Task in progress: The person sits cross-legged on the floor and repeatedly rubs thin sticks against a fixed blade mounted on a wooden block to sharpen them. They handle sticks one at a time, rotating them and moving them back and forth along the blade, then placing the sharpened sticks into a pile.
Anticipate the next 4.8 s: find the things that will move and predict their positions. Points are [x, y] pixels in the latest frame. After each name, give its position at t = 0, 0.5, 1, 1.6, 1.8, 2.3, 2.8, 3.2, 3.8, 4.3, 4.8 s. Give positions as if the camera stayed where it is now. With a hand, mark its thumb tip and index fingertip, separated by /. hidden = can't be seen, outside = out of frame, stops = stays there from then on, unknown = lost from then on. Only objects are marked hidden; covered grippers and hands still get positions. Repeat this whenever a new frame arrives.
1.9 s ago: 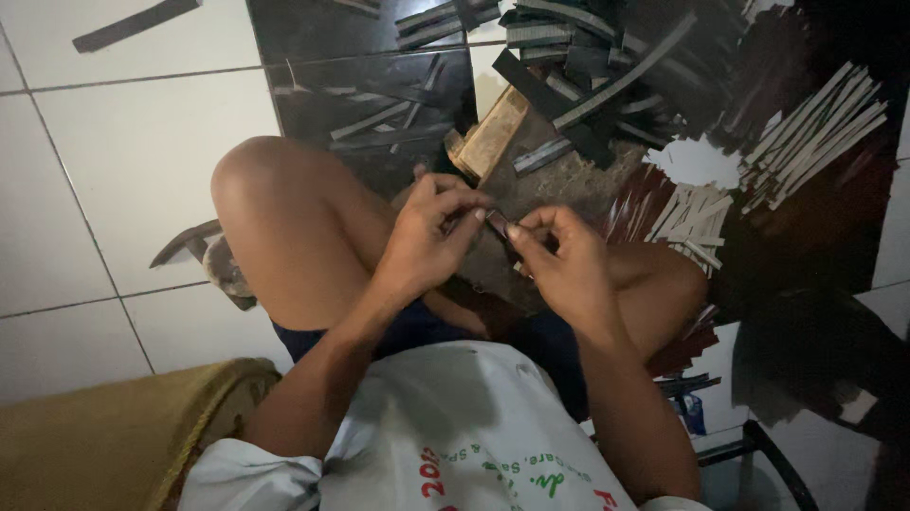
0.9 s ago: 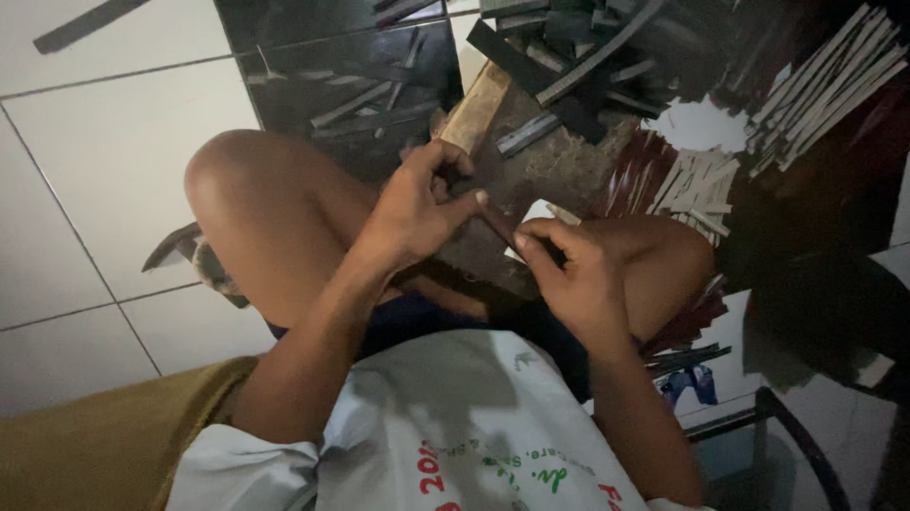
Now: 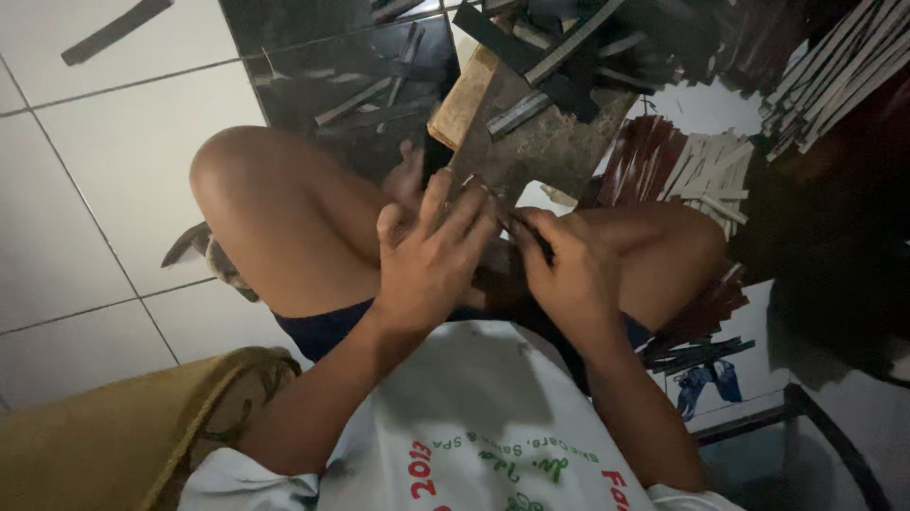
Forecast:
reddish-brown strip: [500, 213] [488, 202] [496, 213] [491, 209] [490, 213] [486, 210] [489, 210] [501, 214] [508, 283] [698, 315] hidden
left hand: [477, 241]/[488, 210] [462, 222]/[475, 191] [472, 237]/[491, 209] [504, 304]/[513, 230] [490, 273]/[510, 225] [514, 289]/[528, 248] [500, 274]/[511, 231] [496, 281]/[501, 263] [502, 262]/[491, 261] [482, 192]/[488, 190] [435, 188]/[435, 186]
right hand: [522, 231]/[523, 215] [507, 220]/[505, 197] [537, 241]/[547, 242] [532, 240]/[545, 236] [547, 254]/[552, 248] [554, 259]/[559, 252] [537, 248]/[551, 239] [551, 266]/[546, 254] [542, 342]/[551, 334] [678, 351]/[674, 343] [710, 270]/[709, 270]

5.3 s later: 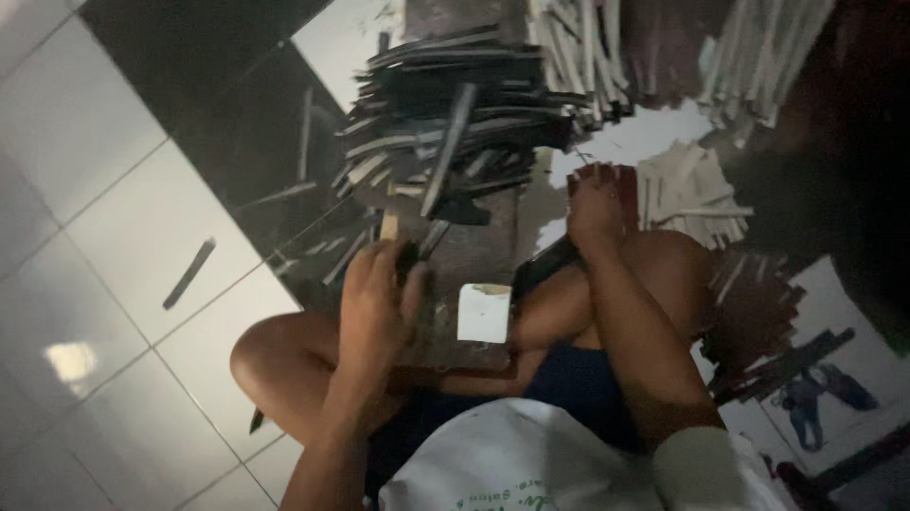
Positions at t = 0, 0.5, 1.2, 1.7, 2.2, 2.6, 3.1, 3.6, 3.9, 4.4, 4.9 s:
reddish-brown strip: hidden [573, 205] [553, 258] [441, 303] [433, 301] [435, 303] [448, 313] [454, 316] [444, 309] [442, 307] [452, 310]
black strip with gray stripe: [451, 149] [451, 149] [460, 316] [435, 309] [432, 306] [435, 308] hidden hidden hidden hidden hidden
left hand: [420, 269]/[403, 239] [437, 247]/[414, 224] [419, 313]/[403, 289] [408, 303]/[404, 293] [404, 294]/[403, 287] [415, 296]/[404, 284] [418, 310]/[416, 293] [434, 343]/[427, 308] [424, 330]/[419, 300] [427, 331]/[430, 310] [474, 373]/[439, 319]
right hand: [576, 195]/[585, 170] [569, 165]/[591, 165] [583, 285]/[581, 268] [458, 301]/[463, 299] [452, 303]/[460, 303] [451, 303]/[456, 303] [476, 321]/[484, 316] [475, 318]/[488, 314] [459, 308]/[470, 297] [483, 317]/[495, 307] [487, 323]/[498, 317]

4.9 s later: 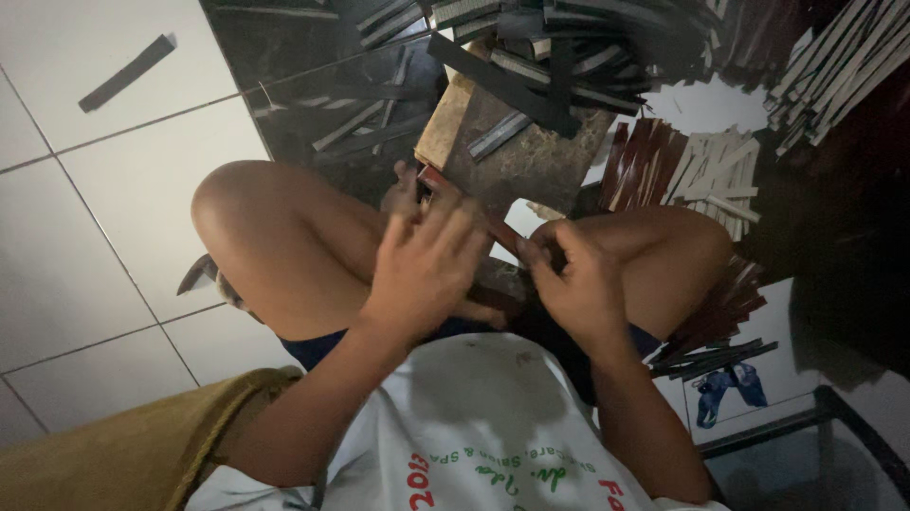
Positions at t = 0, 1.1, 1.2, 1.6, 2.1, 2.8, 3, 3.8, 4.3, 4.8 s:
reddish-brown strip: [489, 223] [482, 217] [482, 217] [482, 213] [540, 228] [670, 340] hidden hidden hidden hidden
reddish-brown strip: hidden hidden hidden hidden hidden hidden hidden hidden [691, 168] [600, 211]
black strip with gray stripe: [502, 133] [502, 133] [502, 133] [502, 133] [502, 133] [502, 133] [502, 133] [502, 133] [544, 157] [512, 213]
left hand: [493, 296]/[476, 227] [505, 319]/[519, 250] [504, 317]/[518, 249] [486, 268]/[502, 245] [564, 288]/[556, 283] [523, 243]/[521, 231] [523, 238]/[522, 237] [487, 165]/[486, 124] [512, 224]/[538, 172] [464, 203]/[471, 169]
right hand: [524, 247]/[534, 245] [534, 289]/[533, 255] [530, 293]/[534, 254] [532, 275]/[541, 246] [563, 307]/[553, 292] [678, 377]/[666, 363] [681, 337]/[694, 342] [645, 135]/[659, 140] [696, 146]/[709, 138] [599, 224]/[603, 209]

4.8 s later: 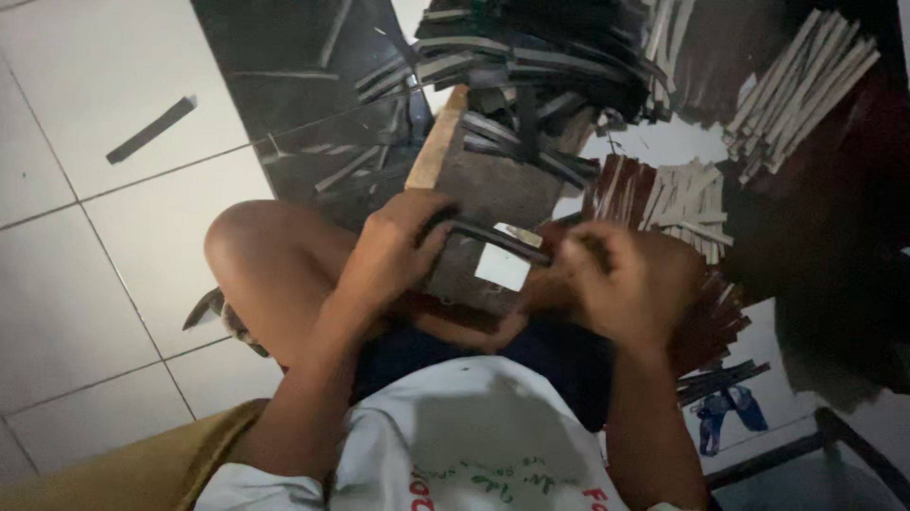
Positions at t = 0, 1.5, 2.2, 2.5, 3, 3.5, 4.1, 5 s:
reddish-brown strip: [572, 234] [462, 228] [482, 238] [464, 226] stops
black strip with gray stripe: [491, 237] [462, 234] hidden hidden hidden hidden hidden hidden
left hand: [447, 230]/[452, 199] [441, 212]/[427, 181] [474, 307]/[461, 236] [444, 253]/[451, 212] [447, 254]/[451, 217] [446, 263]/[453, 225] [494, 326]/[482, 243] [511, 305]/[503, 249]
right hand: [571, 245]/[575, 232] [479, 229]/[485, 222] [496, 240]/[511, 238] [472, 227]/[493, 223] [506, 243]/[522, 241] [505, 246]/[523, 246] [517, 256]/[525, 251] [549, 265]/[548, 247]

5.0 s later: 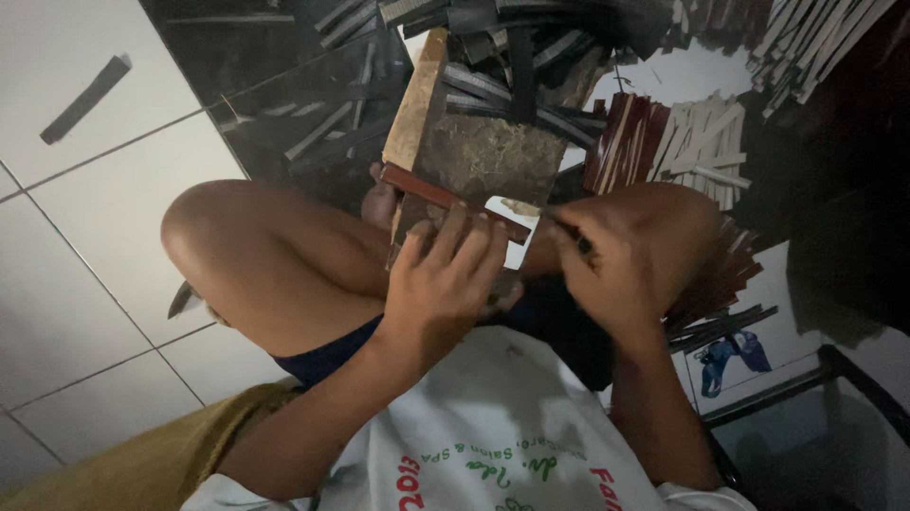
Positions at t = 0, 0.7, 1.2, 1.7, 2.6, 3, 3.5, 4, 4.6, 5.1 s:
reddish-brown strip: [455, 204] [459, 199] [474, 201] [506, 210] [543, 267] [546, 277] [547, 273] [548, 290] [541, 313] [552, 309]
left hand: [511, 282]/[499, 221] [481, 257]/[496, 220] [525, 263]/[521, 248] [531, 270]/[529, 255] [541, 316]/[526, 243] [538, 328]/[531, 271] [531, 319]/[531, 301] [540, 313]/[534, 304] [549, 324]/[537, 323] [549, 337]/[535, 325]
right hand: [552, 233]/[550, 212] [521, 237]/[528, 202] [524, 270]/[521, 258] [533, 283]/[526, 273] [549, 301]/[549, 270] [543, 301]/[532, 287] [545, 289]/[536, 279] [557, 287]/[545, 264] [569, 292]/[553, 280] [586, 278]/[579, 263]

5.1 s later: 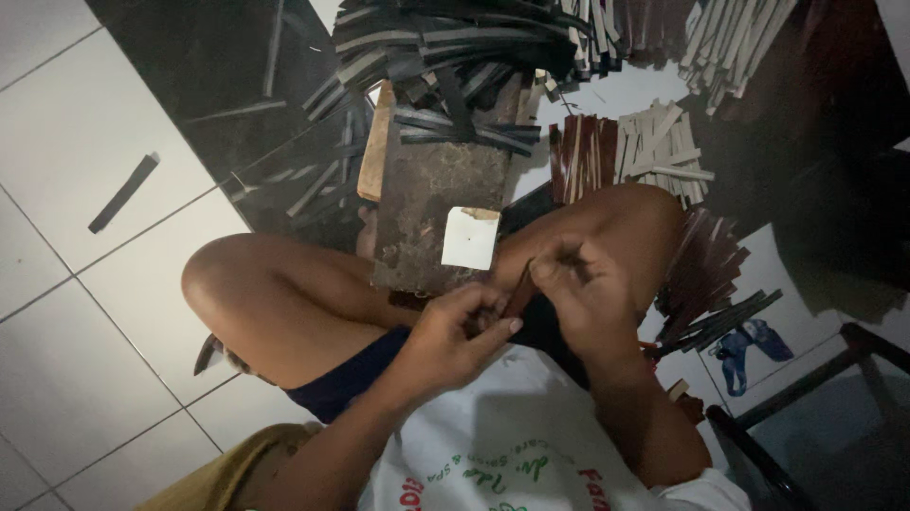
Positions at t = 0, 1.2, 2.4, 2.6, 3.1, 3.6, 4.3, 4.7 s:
reddish-brown strip: [518, 298] [597, 296] hidden hidden hidden hidden hidden hidden
reddish-brown strip: hidden hidden hidden hidden [597, 196] [613, 219] [405, 214] [394, 210]
black strip with gray stripe: hidden hidden hidden hidden hidden [458, 119] [398, 223] [390, 216]
left hand: [520, 326]/[508, 317] [534, 346]/[529, 308] [407, 147]/[406, 107] [444, 130]/[419, 106] [427, 35]/[419, 6] [403, 151]/[415, 105] [380, 215]/[368, 195] [369, 207]/[369, 195]
right hand: [540, 264]/[533, 253] [577, 311]/[582, 300] [547, 132]/[560, 116] [546, 110]/[556, 104] [619, 152]/[621, 145] [631, 193]/[633, 184] [417, 217]/[420, 211] [406, 211]/[417, 207]

